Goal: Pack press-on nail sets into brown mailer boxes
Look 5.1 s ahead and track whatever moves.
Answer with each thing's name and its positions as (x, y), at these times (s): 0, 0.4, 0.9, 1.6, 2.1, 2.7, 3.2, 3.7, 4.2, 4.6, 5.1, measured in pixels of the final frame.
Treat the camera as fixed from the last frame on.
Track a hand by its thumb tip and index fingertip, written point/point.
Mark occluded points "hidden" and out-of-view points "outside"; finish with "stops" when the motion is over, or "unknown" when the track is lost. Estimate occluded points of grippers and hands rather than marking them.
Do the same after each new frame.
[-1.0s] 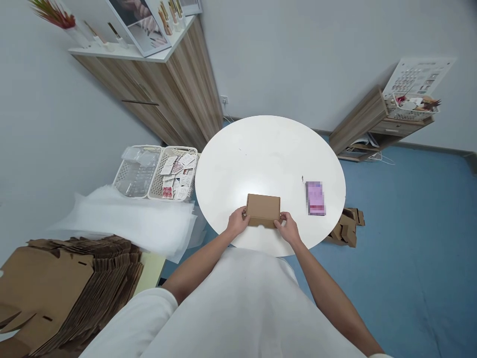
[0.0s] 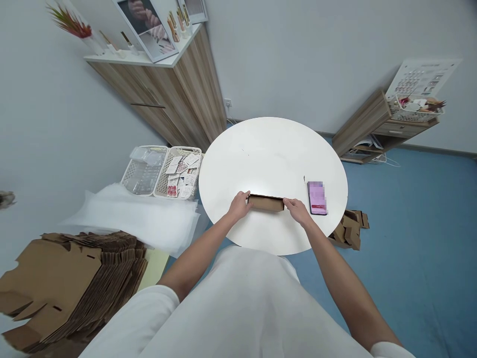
brown cardboard mailer box: (266, 203) (266, 203) (265, 203) (266, 204) (262, 213) (264, 217) (333, 228) (406, 238) (377, 214) hidden hidden
left hand: (252, 204)/(251, 194) (251, 203)/(252, 193) (252, 203)/(252, 194) (250, 204)/(250, 198) (247, 216)/(245, 211) (254, 219)/(250, 208) (324, 232)/(315, 213) (404, 240)/(387, 221) (351, 245)/(343, 236) (289, 227)/(286, 223) (278, 226)/(275, 220)
right hand: (284, 200)/(283, 207) (284, 198)/(284, 207) (283, 198)/(281, 205) (282, 208)/(283, 201) (278, 220)/(279, 219) (271, 227)/(280, 222) (348, 241)/(348, 233) (418, 255)/(417, 252) (366, 237)/(363, 229) (314, 212)/(316, 203) (305, 208)/(307, 200)

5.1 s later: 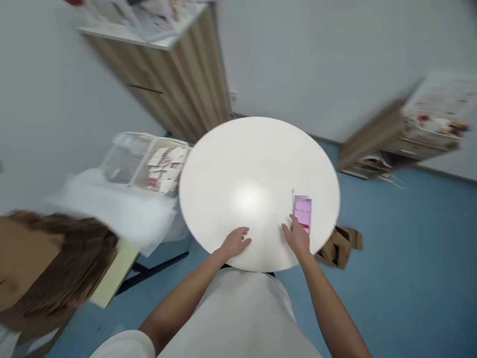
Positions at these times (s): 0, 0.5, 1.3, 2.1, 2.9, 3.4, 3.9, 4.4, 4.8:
card of purple press-on nails: hidden hidden hidden (167, 173) (232, 227) (240, 238) (236, 237) (235, 235) (231, 233)
left hand: (252, 240)/(252, 232) (207, 236)/(207, 226) (160, 182)/(162, 175) (163, 175)/(165, 174) (224, 228)/(225, 224) (234, 235)/(234, 238) (229, 238)/(232, 230) (226, 236)/(230, 226) (224, 247)/(226, 222)
right hand: (286, 224)/(292, 215) (232, 224)/(231, 209) (175, 180)/(175, 176) (170, 171)/(167, 169) (240, 224)/(237, 217) (246, 237)/(247, 228) (240, 237)/(245, 225) (238, 252)/(240, 236) (236, 247)/(238, 231)

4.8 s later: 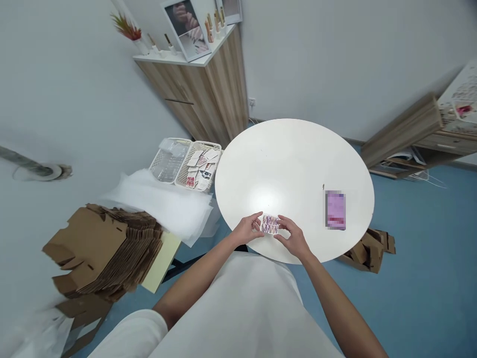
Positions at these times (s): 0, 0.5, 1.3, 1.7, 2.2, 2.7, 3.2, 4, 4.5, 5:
card of purple press-on nails: (270, 225) (245, 207) (228, 190) (227, 191) (228, 183) stops
left hand: (265, 237)/(264, 215) (238, 215)/(240, 199) (223, 196)/(223, 186) (223, 197)/(222, 186) (224, 194)/(224, 182) (224, 192)/(224, 180) (223, 200)/(223, 189) (204, 227)/(204, 219) (163, 194)/(163, 188) (150, 176)/(151, 168)
right hand: (276, 237)/(276, 222) (248, 215)/(253, 201) (230, 196)/(234, 185) (227, 196)/(234, 186) (227, 189)/(235, 182) (227, 188)/(235, 180) (238, 200)/(243, 196) (215, 218)/(216, 217) (171, 190)/(173, 186) (159, 179)/(162, 170)

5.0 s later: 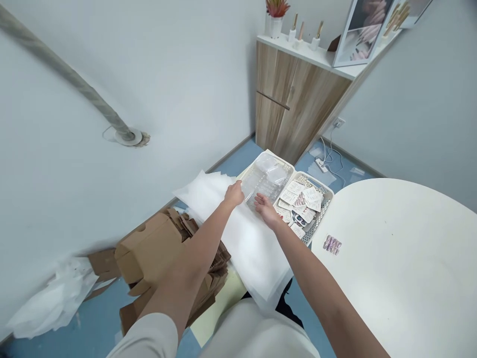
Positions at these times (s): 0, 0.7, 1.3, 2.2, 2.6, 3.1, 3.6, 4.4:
clear hinged plastic case: hidden (251, 194) (292, 219) outside outside outside outside outside
left hand: (239, 193)/(241, 181) (240, 191)/(241, 183) (288, 218)/(286, 206) outside outside outside outside outside

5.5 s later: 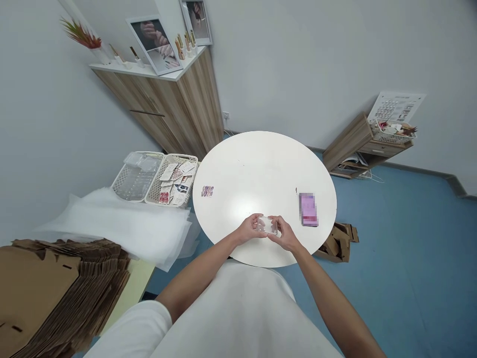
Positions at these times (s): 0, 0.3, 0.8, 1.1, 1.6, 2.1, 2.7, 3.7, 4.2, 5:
clear hinged plastic case: (268, 225) (267, 224) (269, 222) (267, 224) (266, 228) (262, 223) (262, 217) stops
left hand: (266, 237)/(265, 218) (269, 237)/(268, 220) (261, 226)/(261, 224) (259, 226)/(259, 226) (258, 233)/(257, 231) (255, 228)/(255, 226) (253, 227)/(255, 222) (196, 211)/(195, 205) (202, 198)/(205, 187) (203, 199)/(206, 187)
right hand: (269, 236)/(273, 226) (269, 231)/(272, 224) (273, 226)/(275, 219) (271, 226)/(273, 221) (274, 207)/(274, 217) (270, 232)/(270, 224) (268, 231)/(268, 225) (232, 216)/(231, 209) (213, 201)/(216, 190) (212, 200)/(213, 187)

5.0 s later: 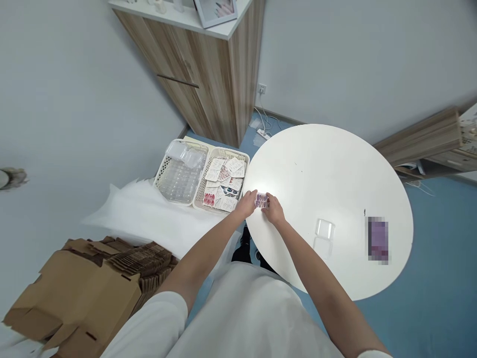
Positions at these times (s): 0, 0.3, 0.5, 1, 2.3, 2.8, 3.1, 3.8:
card of purple press-on nails: (262, 200) (276, 209) (292, 219) (330, 246) (323, 245) (325, 245) (322, 244) (333, 253)
left hand: (255, 206)/(258, 192) (268, 217)/(272, 198) (283, 226)/(287, 206) (320, 254)/(325, 235) (314, 254)/(319, 236) (322, 256)/(318, 231) (315, 246)/(312, 235) (323, 248)/(318, 239)
right hand: (264, 209)/(266, 194) (278, 218)/(281, 201) (293, 228)/(298, 211) (330, 256)/(334, 238) (325, 257)/(326, 238) (327, 255)/(330, 237) (331, 250)/(327, 239) (346, 254)/(338, 243)

